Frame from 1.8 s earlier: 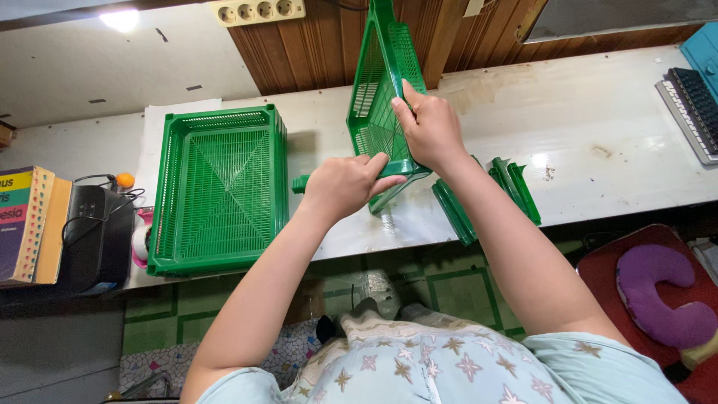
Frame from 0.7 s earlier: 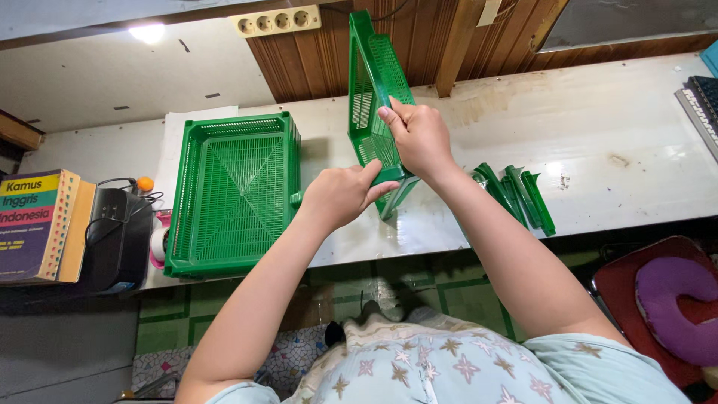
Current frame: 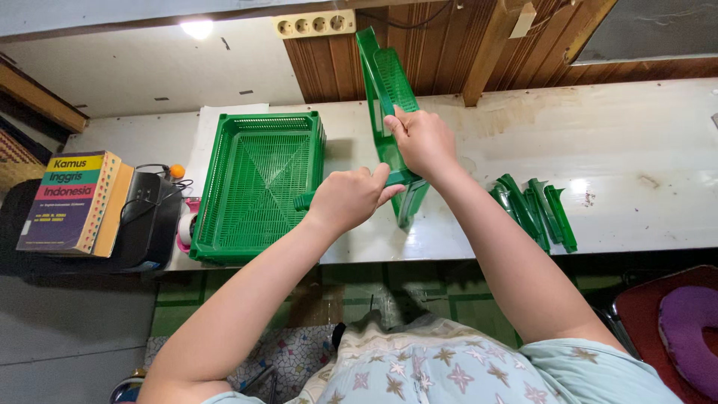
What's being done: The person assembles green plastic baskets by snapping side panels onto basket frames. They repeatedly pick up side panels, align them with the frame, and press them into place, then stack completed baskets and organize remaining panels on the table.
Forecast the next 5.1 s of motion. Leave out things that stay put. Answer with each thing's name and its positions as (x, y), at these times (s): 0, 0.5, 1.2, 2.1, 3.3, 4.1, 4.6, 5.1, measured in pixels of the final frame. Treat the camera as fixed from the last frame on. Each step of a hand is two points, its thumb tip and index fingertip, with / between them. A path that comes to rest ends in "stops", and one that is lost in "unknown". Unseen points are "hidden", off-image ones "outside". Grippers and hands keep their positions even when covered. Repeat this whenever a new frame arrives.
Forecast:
green plastic basket tray: (392, 118) (402, 132) (392, 140) (404, 143) (406, 165) (407, 188) (405, 238) (418, 286)
green plastic basket leg: (351, 190) (370, 191) (357, 204) (376, 206) (457, 260) (523, 171) (523, 159) (500, 179)
left hand: (401, 190)/(370, 184) (412, 191)/(382, 184) (405, 201)/(373, 196) (422, 202)/(389, 199) (388, 161)/(398, 95) (393, 198)/(358, 168) (447, 204)/(429, 116) (455, 204)/(440, 190)
right hand: (388, 118)/(394, 124) (409, 114)/(411, 112) (389, 130)/(392, 125) (414, 123)/(415, 121) (425, 156)/(423, 142) (468, 147)/(492, 153) (457, 154)/(481, 148) (449, 189)/(481, 180)

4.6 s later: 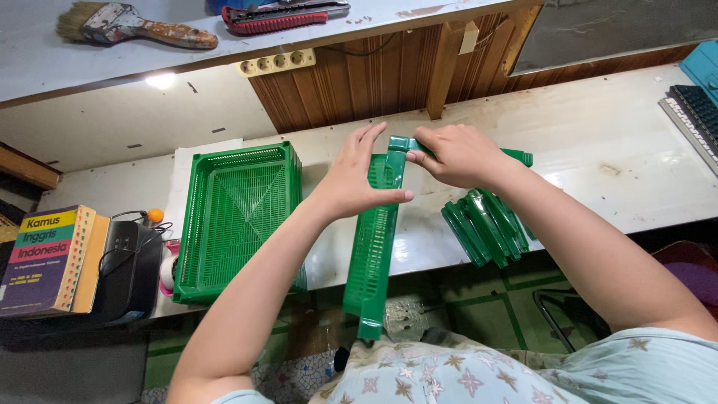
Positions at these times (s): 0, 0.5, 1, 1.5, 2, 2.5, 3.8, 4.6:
green plastic basket tray: (375, 238) (395, 282) (393, 287) (402, 274) (407, 280) (406, 284) (407, 290) (386, 256)
green plastic basket leg: (466, 151) (451, 173) (450, 197) (467, 162) (461, 155) (458, 179) (462, 180) (455, 212)
left hand: (406, 200)/(379, 126) (415, 200)/(401, 190) (408, 207)/(402, 195) (426, 191)/(414, 174) (420, 194)/(412, 191) (415, 197)/(406, 196) (430, 206)/(423, 196) (374, 172)/(370, 171)
right hand: (409, 155)/(430, 148) (408, 188)/(436, 177) (404, 196)/(435, 193) (422, 157)/(438, 169) (421, 161)/(437, 167) (413, 191)/(443, 183) (429, 193)/(454, 185) (441, 187)/(440, 209)

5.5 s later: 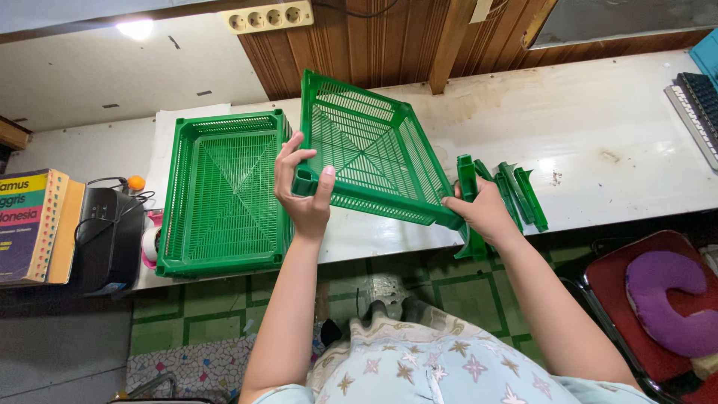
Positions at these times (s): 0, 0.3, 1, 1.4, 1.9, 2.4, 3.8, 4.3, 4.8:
green plastic basket tray: (365, 151) (364, 149) (360, 182) (359, 188) (370, 188) (391, 175) (375, 181) (376, 180) (365, 153)
green plastic basket leg: (468, 202) (452, 203) (421, 216) (427, 216) (503, 207) (527, 184) (519, 184) stops
left hand: (330, 170)/(313, 155) (329, 196)/(300, 171) (327, 239)/(305, 225) (334, 252)/(303, 234) (410, 242)/(384, 211) (454, 231)/(431, 200) (366, 230)/(334, 213) (358, 231)/(324, 221) (351, 223)/(309, 199)
right hand: (446, 201)/(458, 198) (433, 202)/(444, 202) (414, 222)/(418, 217) (415, 217)/(422, 216) (507, 213)/(521, 206) (526, 202)/(538, 203) (441, 218)/(448, 196) (420, 228)/(433, 205) (425, 219)/(439, 187)

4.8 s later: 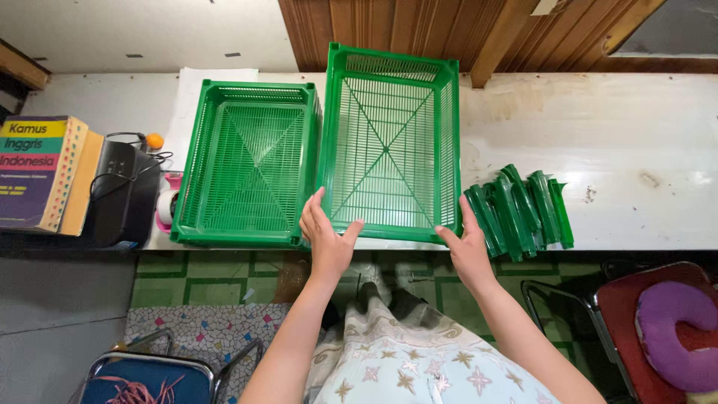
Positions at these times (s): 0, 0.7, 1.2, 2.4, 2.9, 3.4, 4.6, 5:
green plastic basket tray: (387, 149) (249, 135) (255, 145) (283, 156) (336, 155) (361, 159) (351, 153) (338, 151)
stack of green baskets: (249, 164) (249, 164) (249, 164) (278, 164) (331, 163) (356, 168) (349, 162) (338, 161)
left hand: (361, 222)/(320, 191) (143, 199)/(139, 188) (156, 197)/(163, 188) (215, 217)/(211, 194) (274, 218)/(267, 189) (272, 182)/(283, 158) (318, 246)/(323, 224) (256, 225)/(271, 202)
right hand: (439, 229)/(460, 197) (308, 220)/(320, 179) (299, 213)/(312, 180) (326, 214)/(330, 197) (388, 217)/(386, 204) (361, 248)/(387, 220) (418, 183)/(414, 155) (389, 222)/(387, 187)

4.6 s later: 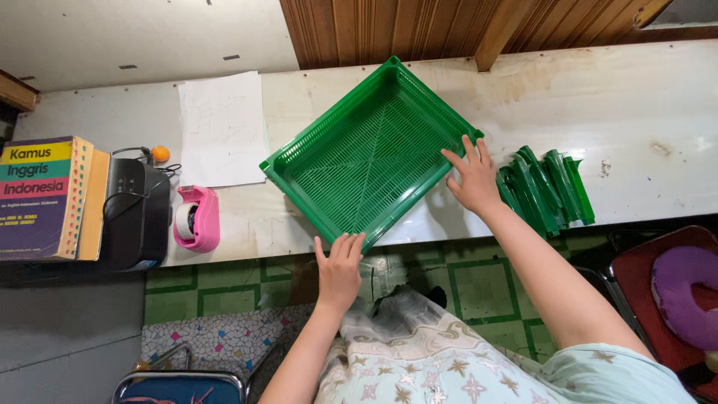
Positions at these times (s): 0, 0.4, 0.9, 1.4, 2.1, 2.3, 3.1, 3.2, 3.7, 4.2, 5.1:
green plastic basket tray: (374, 155) (361, 153) (359, 155) (319, 150) stops
stack of green baskets: (374, 164) (362, 163) (358, 164) (315, 158) stops
green plastic basket leg: hidden hidden hidden (487, 215) (487, 215) (487, 215) (446, 199) (441, 202) (436, 207) (447, 209) (447, 209)
green plastic basket leg: hidden hidden hidden hidden (517, 202) (517, 202) (501, 191) (491, 198) (463, 218) (458, 209) (467, 217)
green plastic basket leg: hidden hidden hidden hidden hidden hidden (552, 206) (552, 206) (552, 206) (522, 206) (485, 206)
green plastic basket leg: hidden hidden hidden hidden hidden hidden (541, 200) (541, 200) (541, 200) (548, 189) (589, 197)
left hand: (358, 257)/(361, 234) (289, 240)/(303, 215) (290, 230)/(291, 202) (420, 283)/(437, 268) (478, 237)/(461, 222) (477, 231)/(462, 217) (453, 223)/(441, 216) (448, 225)/(434, 217) (444, 232)/(427, 222) (489, 231)/(485, 208) (509, 246)/(510, 226)
right hand: (449, 181)/(444, 152) (424, 224)/(422, 189) (412, 244)/(417, 207) (489, 254)/(514, 225) (508, 239)/(526, 208) (512, 235)/(526, 204) (510, 222)/(515, 197) (501, 229)/(505, 203) (473, 248)/(476, 224) (520, 221)/(528, 199) (554, 231)/(557, 209)

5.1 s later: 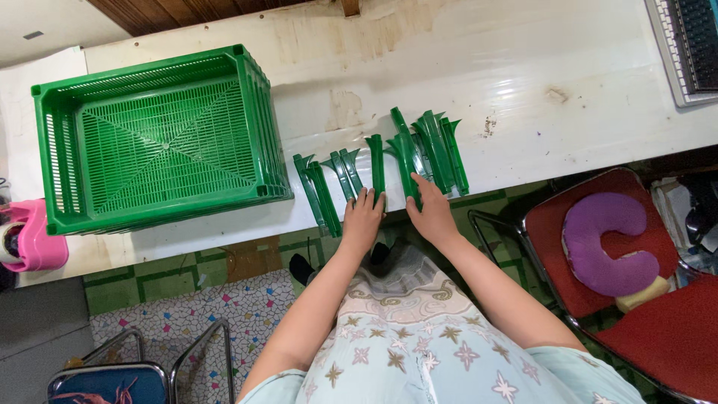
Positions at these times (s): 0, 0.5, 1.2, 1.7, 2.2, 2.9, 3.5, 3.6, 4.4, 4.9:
green plastic basket leg: (436, 149) (436, 149) (436, 147) (456, 128) (480, 124) (536, 129) (575, 126) stops
green plastic basket leg: (407, 171) (392, 174) (386, 176) (444, 158) stops
green plastic basket leg: hidden hidden hidden hidden (434, 150) (427, 153) (423, 159) (422, 157) (444, 146) (443, 138)
green plastic basket leg: hidden hidden hidden hidden (494, 141) (494, 141) (494, 141) (490, 134) (507, 135) (491, 145)
left hand: (382, 216)/(381, 194) (380, 213)/(373, 201) (397, 203)/(390, 173) (437, 193)/(432, 158) (441, 185)/(426, 155) (436, 188)/(419, 159) (433, 190)/(413, 164) (433, 189)/(412, 165) (449, 179)/(436, 149) (458, 181)/(462, 152)
right hand: (409, 201)/(413, 175) (398, 207)/(399, 181) (428, 180)/(443, 150) (443, 176)/(459, 150) (469, 167)/(476, 148) (493, 171)/(512, 144) (449, 185)/(445, 161) (453, 180)/(454, 157) (493, 173)/(493, 144) (491, 174)/(490, 148)

